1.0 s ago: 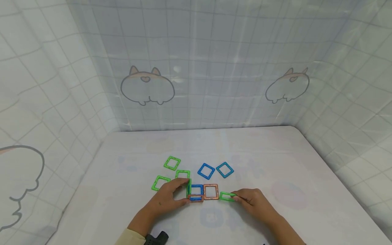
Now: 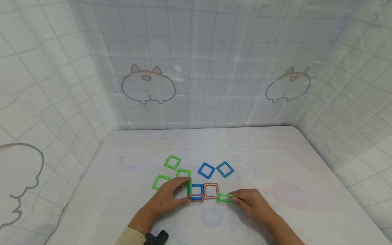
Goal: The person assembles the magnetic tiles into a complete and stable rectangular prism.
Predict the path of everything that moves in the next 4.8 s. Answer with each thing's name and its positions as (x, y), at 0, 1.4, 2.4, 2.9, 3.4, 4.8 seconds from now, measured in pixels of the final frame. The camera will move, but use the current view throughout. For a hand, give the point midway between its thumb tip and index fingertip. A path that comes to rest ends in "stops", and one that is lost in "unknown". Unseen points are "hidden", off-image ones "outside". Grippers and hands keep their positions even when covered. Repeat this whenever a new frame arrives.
green square magnetic tile: (226, 198) (217, 200) (213, 199) (214, 199) (214, 200) (205, 207)
right hand: (225, 200) (216, 202) (211, 200) (213, 199) (212, 196) (218, 192)

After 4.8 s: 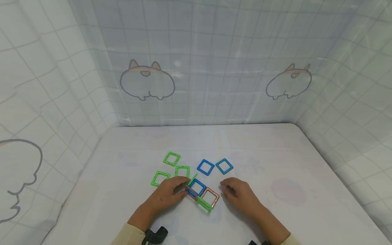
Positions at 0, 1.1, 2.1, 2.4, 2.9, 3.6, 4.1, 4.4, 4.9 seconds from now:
teal-blue square magnetic tile: (224, 166) (225, 167) (231, 182) (227, 187) (221, 191) (216, 186) (214, 186) (212, 185) (207, 182)
right hand: (217, 189) (227, 168) (230, 190) (226, 197) (220, 200) (214, 196) (211, 195) (209, 194) (204, 191)

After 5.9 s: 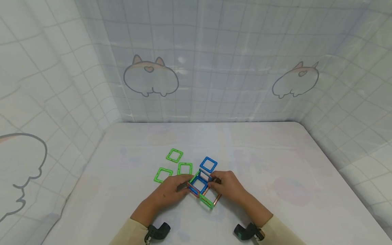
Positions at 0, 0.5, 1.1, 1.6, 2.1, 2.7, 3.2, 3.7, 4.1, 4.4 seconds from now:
blue square magnetic tile: (209, 164) (209, 164) (209, 164) (209, 164) (209, 164) (209, 163) (213, 159) (213, 157) (216, 160) (218, 161)
right hand: (202, 185) (201, 185) (201, 185) (202, 184) (207, 169) (205, 166) (210, 161) (211, 159) (213, 162) (216, 164)

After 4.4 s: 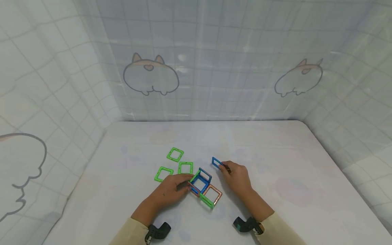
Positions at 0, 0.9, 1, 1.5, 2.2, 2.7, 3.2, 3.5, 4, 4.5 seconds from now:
blue square magnetic tile: (217, 163) (223, 169) (224, 169) (227, 173) (228, 177) (227, 179) (226, 182) (224, 184) (222, 187) (221, 188)
right hand: (215, 166) (221, 172) (222, 172) (225, 176) (227, 181) (226, 184) (224, 189) (222, 190) (220, 193) (220, 194)

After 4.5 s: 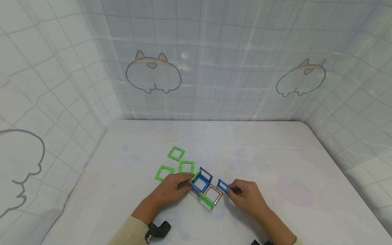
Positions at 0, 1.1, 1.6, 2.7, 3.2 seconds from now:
right hand: (222, 193) (218, 193) (215, 193) (214, 191) (220, 186)

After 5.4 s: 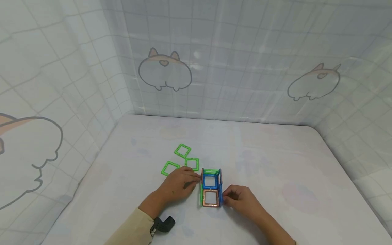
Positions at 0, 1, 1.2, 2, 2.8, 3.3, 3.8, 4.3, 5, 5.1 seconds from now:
multicolored magnetic tile assembly: (211, 188) (207, 190) (207, 190) (209, 191) (212, 191) (216, 186) (217, 183) stops
green square magnetic tile: (202, 196) (195, 189) (195, 189) (197, 187) (200, 187) (205, 179) (207, 176) stops
teal-blue square magnetic tile: (220, 178) (219, 187) (219, 187) (221, 190) (224, 192) (228, 190) (228, 188) stops
blue square magnetic tile: (221, 195) (210, 202) (210, 202) (211, 204) (212, 204) (212, 196) (212, 194) (212, 193) stops
right hand: (217, 200) (209, 212) (215, 205) (218, 187) (221, 191) (225, 190) stops

